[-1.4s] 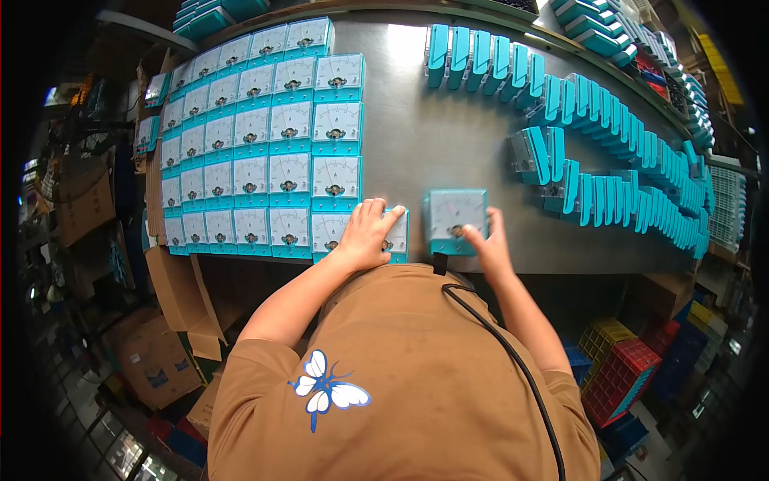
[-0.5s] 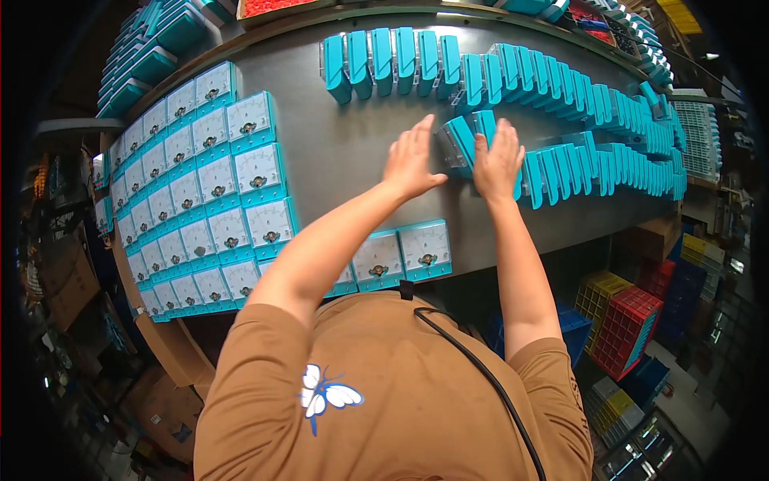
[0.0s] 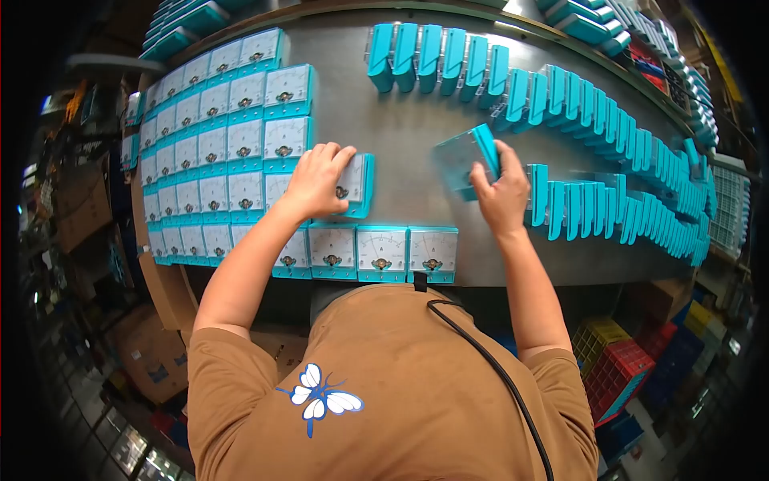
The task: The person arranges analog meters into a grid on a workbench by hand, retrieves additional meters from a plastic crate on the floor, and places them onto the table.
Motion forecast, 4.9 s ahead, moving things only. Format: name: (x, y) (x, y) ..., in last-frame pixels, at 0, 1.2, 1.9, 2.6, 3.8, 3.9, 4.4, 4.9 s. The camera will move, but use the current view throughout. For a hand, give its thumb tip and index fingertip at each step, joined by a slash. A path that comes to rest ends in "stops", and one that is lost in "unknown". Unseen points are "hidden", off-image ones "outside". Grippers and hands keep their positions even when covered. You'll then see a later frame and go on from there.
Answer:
teal analog meter: (347, 185) (333, 197) stops
teal analog meter: (466, 161) (385, 199) stops
teal analog meter: hidden (405, 38) (330, 137) stops
teal analog meter: hidden (378, 42) (385, 138) stops
teal analog meter: hidden hidden (439, 49) (339, 70) (339, 85) stops
teal analog meter: hidden hidden (465, 54) (455, 51) (389, 84) stops
teal analog meter: hidden hidden (484, 60) (469, 41) (342, 37) stops
teal analog meter: hidden hidden hidden (497, 59) (497, 59) (507, 68) (396, 32) (395, 37)
teal analog meter: hidden hidden hidden hidden (535, 87) (535, 87) (497, 53) (444, 43)
left hand: (341, 200)/(351, 152) (289, 56)/(307, 19) (369, 101)/(375, 92) (326, 83)/(351, 48) (480, 85)/(481, 41) (504, 94)/(502, 54) (389, 44)/(406, 13) (407, 47)/(411, 7)
right hand: (471, 165)/(489, 144) (378, 63)/(415, 22) (404, 145)/(423, 137) (448, 66)/(483, 31) (524, 90)/(555, 84) (522, 89)/(554, 83) (495, 63)/(522, 47) (530, 58)/(562, 49)

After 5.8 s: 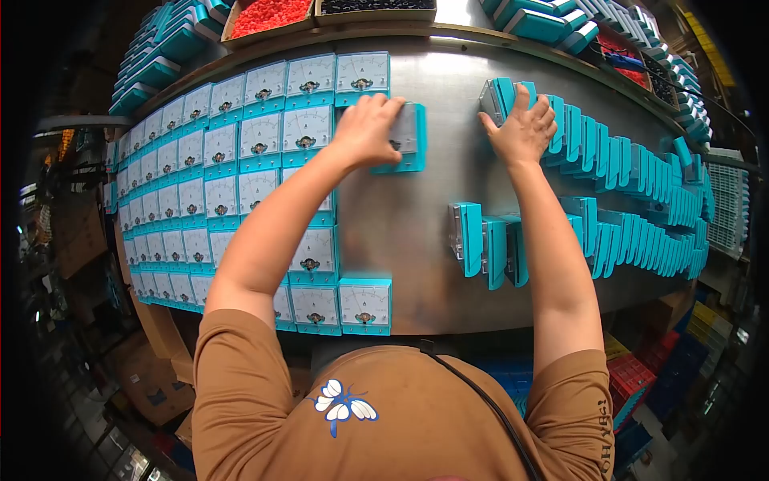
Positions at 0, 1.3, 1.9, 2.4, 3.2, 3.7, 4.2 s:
teal analog meter: (394, 137) (362, 128) stops
teal analog meter: (499, 102) (363, 191) stops
teal analog meter: (524, 102) (357, 256) (363, 258) stops
teal analog meter: (466, 238) (466, 238) (462, 234) (420, 313) (415, 307) stops
teal analog meter: (494, 251) (494, 251) (494, 251) (479, 270) (512, 303) stops
teal analog meter: (518, 253) (518, 253) (518, 253) (504, 264) (467, 305) stops
teal analog meter: hidden hidden hidden (534, 240) (534, 240) (486, 241) (420, 256)
teal analog meter: hidden hidden hidden (562, 251) (562, 251) (562, 251) (484, 243)
teal analog meter: hidden hidden hidden (584, 260) (584, 260) (584, 260) (482, 271)
left hand: (391, 152)/(401, 101) (356, 320)/(361, 288) (460, 258)/(457, 210) (422, 330)/(443, 293) (444, 315)/(458, 267) (472, 254)/(481, 206) (420, 269)/(438, 221)
right hand: (485, 115)/(521, 87) (383, 256)/(404, 238) (490, 242)/(542, 213) (487, 284)/(519, 241) (543, 307)/(565, 289) (540, 251)/(589, 225) (493, 255)/(502, 235)

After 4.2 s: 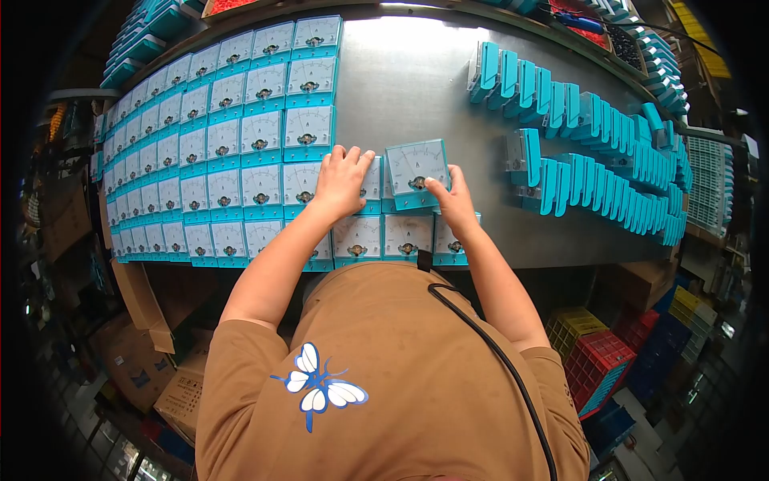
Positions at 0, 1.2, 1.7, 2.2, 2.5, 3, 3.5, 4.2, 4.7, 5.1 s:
teal analog meter: (417, 171) (460, 183) stops
teal analog meter: (483, 70) (392, 86) (357, 121) stops
teal analog meter: (506, 77) (496, 69) (416, 116) (464, 125) stops
teal analog meter: (525, 84) (518, 68) (412, 136) (410, 123) stops
teal analog meter: hidden hidden (493, 80) (493, 80) (493, 80) (502, 84) (516, 86) (382, 48) (362, 67) (360, 69)
teal analog meter: hidden hidden (531, 106) (531, 106) (531, 106) (531, 106) (537, 106) (534, 79) (411, 70) (411, 70)
teal analog meter: hidden hidden (560, 107) (560, 107) (560, 107) (560, 107) (560, 107) (560, 107) (560, 107) (537, 80)
left hand: (357, 198)/(372, 151) (391, 101)/(408, 56) (358, 137)/(383, 84) (368, 135)/(393, 94) (445, 80)/(438, 68) (484, 73)/(478, 51) (505, 92)/(513, 63) (375, 57)/(404, 22) (375, 79)/(390, 36) (436, 98)/(441, 64)
right hand: (425, 180)/(438, 167) (490, 81)/(530, 57) (426, 112)/(433, 109) (483, 122)/(492, 122) (477, 124)/(492, 109) (505, 119)/(534, 82) (525, 101)/(531, 78) (522, 92)/(534, 60) (481, 75)/(497, 48) (521, 93)/(555, 72)

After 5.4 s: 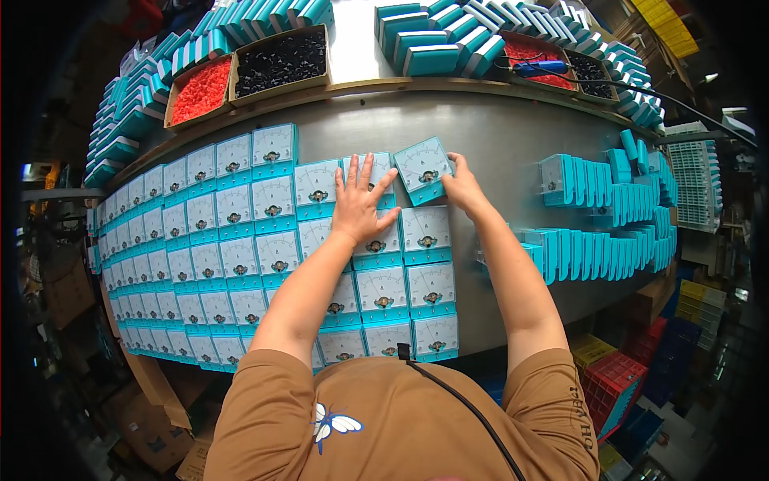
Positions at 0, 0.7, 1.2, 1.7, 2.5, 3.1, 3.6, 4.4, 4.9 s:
teal analog meter: (497, 250) (505, 250) (316, 131) (248, 147) (248, 147) (248, 147) hidden hidden hidden
teal analog meter: hidden (516, 270) (490, 219) (368, 114) (413, 123) stops
teal analog meter: hidden (534, 263) (509, 211) (365, 127) stops
left hand: (396, 210)/(394, 170) (491, 263)/(491, 218) (314, 147)/(326, 102) (329, 152)/(320, 117) (341, 154)/(329, 120) (420, 361)/(446, 345) (446, 397)/(448, 374) (467, 388)/(465, 374) (523, 265)/(518, 226)
right hand: (443, 177)/(453, 154) (526, 269)/(557, 254) (491, 237)/(530, 204) (374, 114)/(392, 111) (481, 333)/(485, 322) unknown

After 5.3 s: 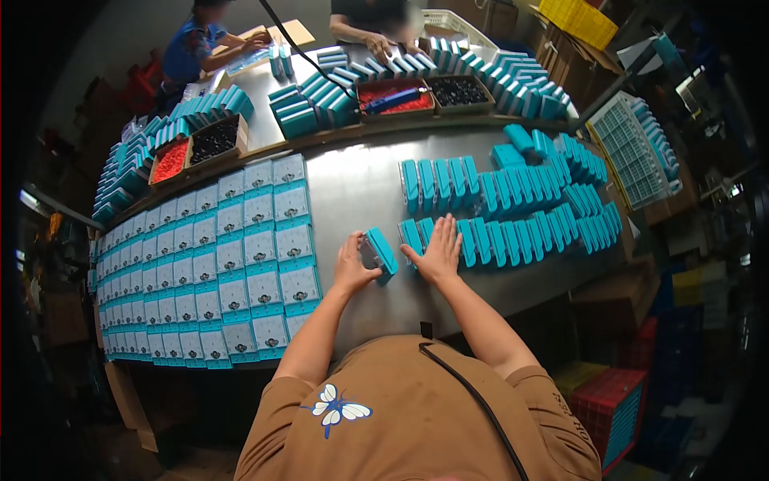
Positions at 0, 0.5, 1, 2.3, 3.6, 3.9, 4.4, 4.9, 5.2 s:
teal analog meter: (377, 254) (347, 328) stops
teal analog meter: (411, 239) (394, 268) (434, 300) (427, 306) stops
teal analog meter: (427, 236) (410, 269) (387, 316) stops
teal analog meter: hidden (442, 242) (442, 242) (337, 280) stops
teal analog meter: hidden (461, 243) (461, 243) (376, 262) (415, 261) stops
teal analog meter: hidden (477, 242) (477, 242) (387, 277) (376, 272) stops
teal analog meter: (408, 183) (408, 183) (408, 183) (408, 183) (330, 232) stops
teal analog meter: hidden (427, 182) (427, 182) (427, 182) (412, 179) (382, 198) (405, 218) stops
teal analog meter: hidden (442, 181) (442, 181) (442, 181) (425, 172) (392, 209) (368, 225) stops
teal analog meter: hidden hidden hidden (454, 177) (454, 177) (454, 177) (454, 177) (453, 176) (417, 156)
left hand: (380, 275)/(366, 238) (351, 337)/(352, 304) (353, 339)/(362, 300) (341, 294)/(346, 258) (330, 244)/(337, 209) (332, 250)/(340, 211) (329, 244)/(351, 209) (448, 194)/(441, 160) (413, 172)/(406, 139)
right hand: (404, 248)/(444, 217) (400, 275)/(423, 245) (437, 299)/(443, 288) (380, 261)/(397, 246) (410, 194)/(429, 156) (387, 200)/(404, 182) (409, 218)/(422, 208) (473, 169)/(495, 163) (458, 173)/(492, 158)

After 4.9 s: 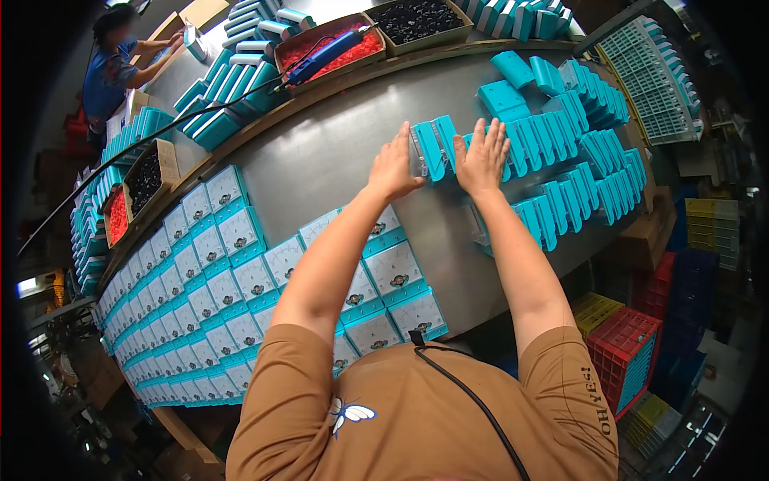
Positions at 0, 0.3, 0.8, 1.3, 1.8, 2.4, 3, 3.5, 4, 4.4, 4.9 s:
teal analog meter: (425, 152) (364, 142) (268, 217) (268, 215) (268, 215) (268, 215) (268, 215) (268, 215) hidden hidden hidden
teal analog meter: (446, 142) (446, 142) (349, 129) (341, 150) (348, 168) (348, 168) (348, 168) (348, 168) hidden hidden hidden
teal analog meter: hidden hidden (367, 154) (305, 190) (305, 190) (305, 190) (305, 190) (305, 190) hidden hidden hidden
teal analog meter: hidden hidden (476, 152) (476, 152) (476, 152) (476, 152) (476, 144) (249, 165) (222, 192) stops
teal analog meter: hidden hidden hidden hidden hidden hidden (505, 141) (467, 134) (285, 134) (337, 117) (319, 126)
teal analog meter: hidden hidden hidden hidden hidden hidden (519, 134) (469, 118) (174, 213) stops
left hand: (423, 176)/(405, 128) (365, 164)/(343, 119) (295, 221)/(267, 197) (297, 221)/(266, 197) (301, 207)/(270, 190) (425, 134)/(407, 105) (478, 166)/(457, 126) (254, 176)/(243, 136) (267, 180)/(245, 156) unknown
right hand: (454, 136)/(485, 119) (432, 146)/(480, 114) (353, 138)/(377, 102) (352, 144)/(367, 134) (496, 132)/(520, 112) (491, 149)/(534, 126) (502, 145)/(531, 127) (469, 149)/(492, 109) (281, 132)/(305, 123) (346, 122)/(364, 104) (412, 338)/(406, 328)

